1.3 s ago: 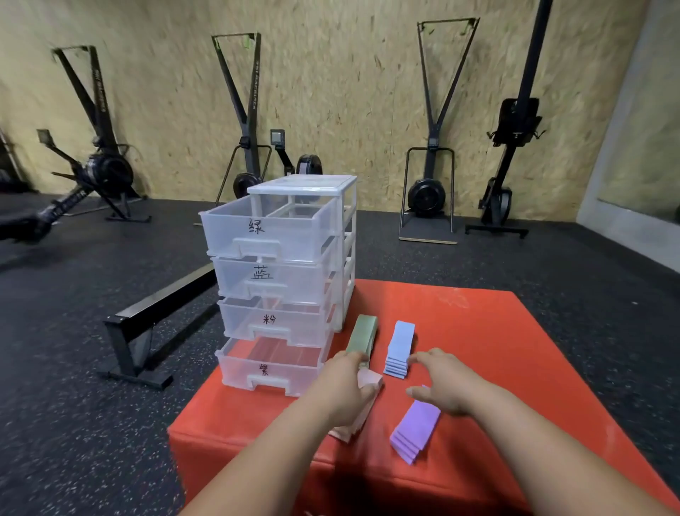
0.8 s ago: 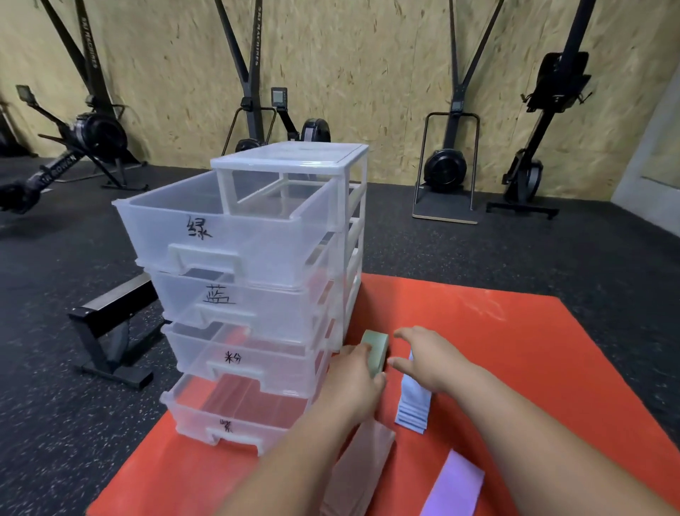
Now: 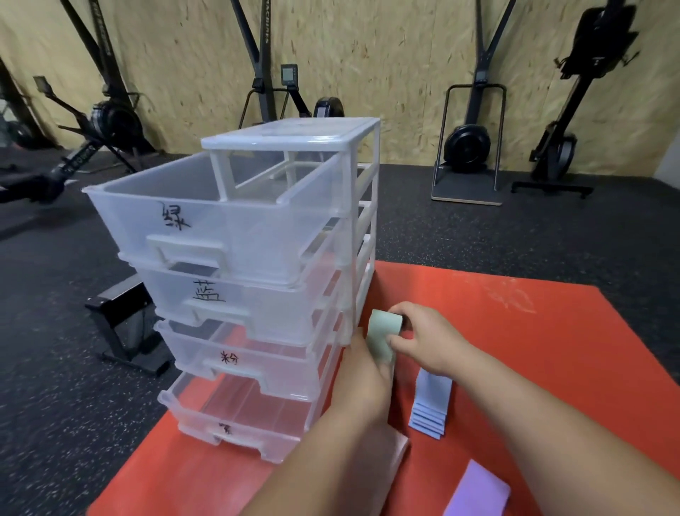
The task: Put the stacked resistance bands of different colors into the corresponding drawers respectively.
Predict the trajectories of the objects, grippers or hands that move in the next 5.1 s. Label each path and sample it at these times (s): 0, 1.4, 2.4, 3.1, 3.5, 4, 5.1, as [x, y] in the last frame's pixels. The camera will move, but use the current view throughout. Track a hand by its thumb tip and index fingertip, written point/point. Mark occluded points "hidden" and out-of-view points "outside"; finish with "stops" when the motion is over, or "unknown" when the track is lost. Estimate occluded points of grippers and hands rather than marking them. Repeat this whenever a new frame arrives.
green resistance band stack: [382, 338] [271, 203] [267, 222] [278, 193] stops
blue resistance band stack: [431, 399] [431, 399] [431, 399] [431, 399] [431, 399] [431, 399] [433, 384]
clear drawer labeled 绿 (green): [212, 213] [212, 213] [212, 213] [260, 184] stops
left hand: [387, 348]/[375, 332] [101, 236]/[118, 231] [185, 244]/[127, 226] [254, 204]/[207, 193] [294, 244]/[268, 221] [427, 454]/[411, 406] [427, 383]/[407, 367]
right hand: [390, 341]/[387, 322] [181, 170]/[165, 170] [232, 199]/[239, 198] [339, 178]/[342, 144] [397, 278]/[400, 244] [472, 444]/[472, 401] [437, 367]/[449, 335]

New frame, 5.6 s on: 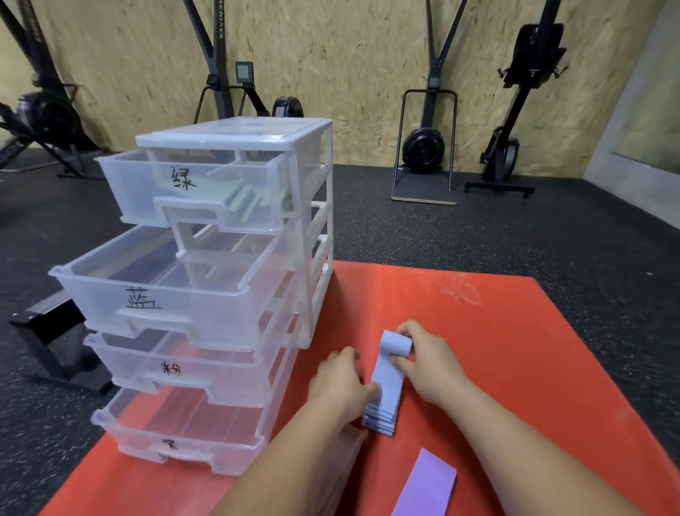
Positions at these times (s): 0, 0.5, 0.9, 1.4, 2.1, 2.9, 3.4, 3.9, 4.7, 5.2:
blue resistance band stack: [388, 380] [398, 381] [371, 407] [214, 324] [174, 252] [214, 268] stops
pink resistance band stack: [345, 463] [345, 463] [345, 463] [345, 463] [345, 463] [345, 463] [345, 463] [345, 463] [337, 460] [332, 481]
clear drawer labeled 蓝 (blue): [175, 287] [175, 287] [175, 287] [175, 287] [175, 287] [174, 283] [200, 260] stops
left hand: [379, 384]/[360, 355] [399, 370]/[390, 341] [356, 384]/[344, 366] [123, 336]/[154, 320] [117, 336]/[104, 314] [179, 297]/[124, 288] [214, 287]/[168, 262] [294, 479]/[282, 426] [326, 502]/[324, 462] [309, 496]/[318, 465]
right hand: [395, 360]/[398, 340] [403, 371]/[401, 330] [372, 385]/[353, 356] [203, 326]/[184, 308] [151, 246]/[148, 245] [213, 239]/[199, 234] [311, 293]/[299, 282] [365, 443]/[361, 420] [340, 456]/[358, 424] [341, 469]/[347, 444]

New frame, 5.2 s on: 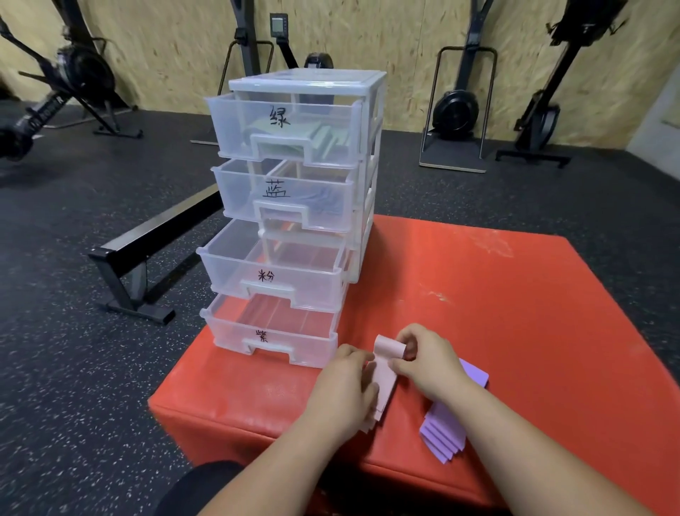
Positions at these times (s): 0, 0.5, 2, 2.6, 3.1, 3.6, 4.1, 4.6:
pink resistance band stack: [384, 378] [384, 352] [267, 258] [300, 257] stops
purple resistance band stack: [448, 421] [448, 421] [448, 421] [448, 421] [448, 421] [448, 421] [491, 430] [479, 426]
clear drawer labeled 粉 (pink): [279, 265] [279, 265] [279, 265] [270, 268] [289, 250] stops
left hand: [370, 381]/[376, 361] [374, 347]/[361, 340] [254, 316]/[234, 300] [279, 286]/[243, 280] [305, 279]/[269, 257] [390, 365]/[387, 338] [452, 425]/[441, 392] [449, 411]/[437, 363]
right hand: [393, 366]/[398, 349] [398, 344]/[392, 325] [274, 261]/[276, 263] [304, 249]/[294, 239] [373, 286]/[367, 264] [465, 367]/[464, 340] [465, 390]/[475, 369] [473, 392]/[473, 384]

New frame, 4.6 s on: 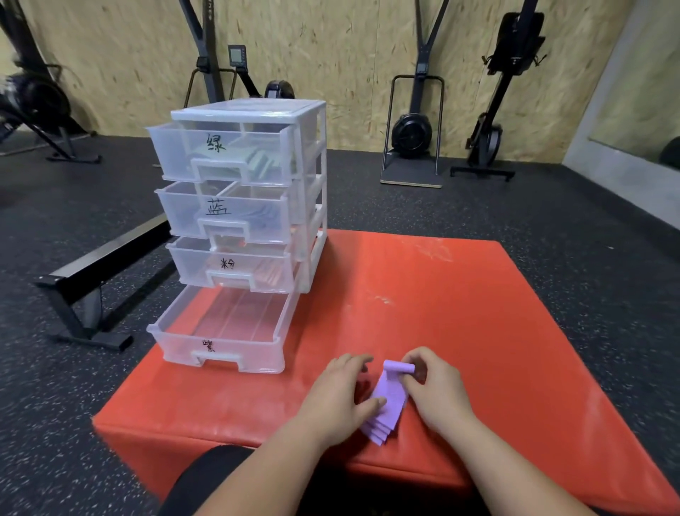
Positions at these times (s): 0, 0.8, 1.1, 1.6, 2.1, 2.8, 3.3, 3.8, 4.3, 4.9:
purple resistance band stack: [388, 400] [293, 354] [260, 336] [217, 323] [236, 333] stops
clear drawer labeled 绿 (green): [225, 150] [225, 150] [225, 150] [225, 150] [225, 150] [225, 150] [225, 150] [219, 148] [242, 141] [239, 144]
left hand: [382, 399]/[373, 357] [278, 334]/[274, 341] [218, 339]/[214, 342] [195, 360]/[182, 356] [203, 365]/[189, 354] [172, 425]/[167, 391] [147, 206]/[136, 177] [179, 149]/[165, 92] [193, 149]/[180, 105] [193, 157]/[177, 107]
right hand: [406, 381]/[404, 373] [300, 358]/[296, 347] [255, 329]/[249, 323] [207, 323]/[200, 317] [233, 325]/[232, 311] [279, 383]/[271, 357] [256, 279]/[254, 268] [218, 178]/[220, 153] [236, 179]/[253, 153] [229, 240]/[240, 217]

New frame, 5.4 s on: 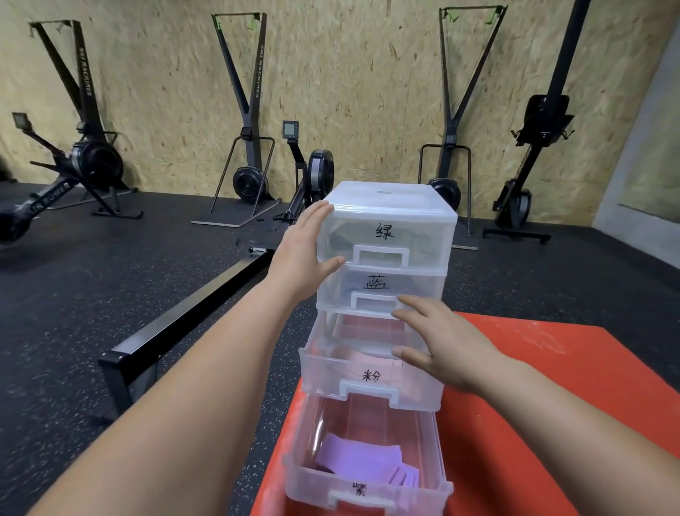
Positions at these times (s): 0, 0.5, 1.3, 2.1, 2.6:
clear drawer labeled 粉 (pink): [372, 368] [376, 355] [376, 334] stops
clear drawer labeled 紫 (purple): [367, 453] [367, 453] [364, 450] [372, 372] [371, 370]
right hand: [393, 349]/[392, 309] [397, 408]/[386, 368] [392, 514]/[371, 477] [386, 423]/[374, 383] [383, 401]/[376, 359]

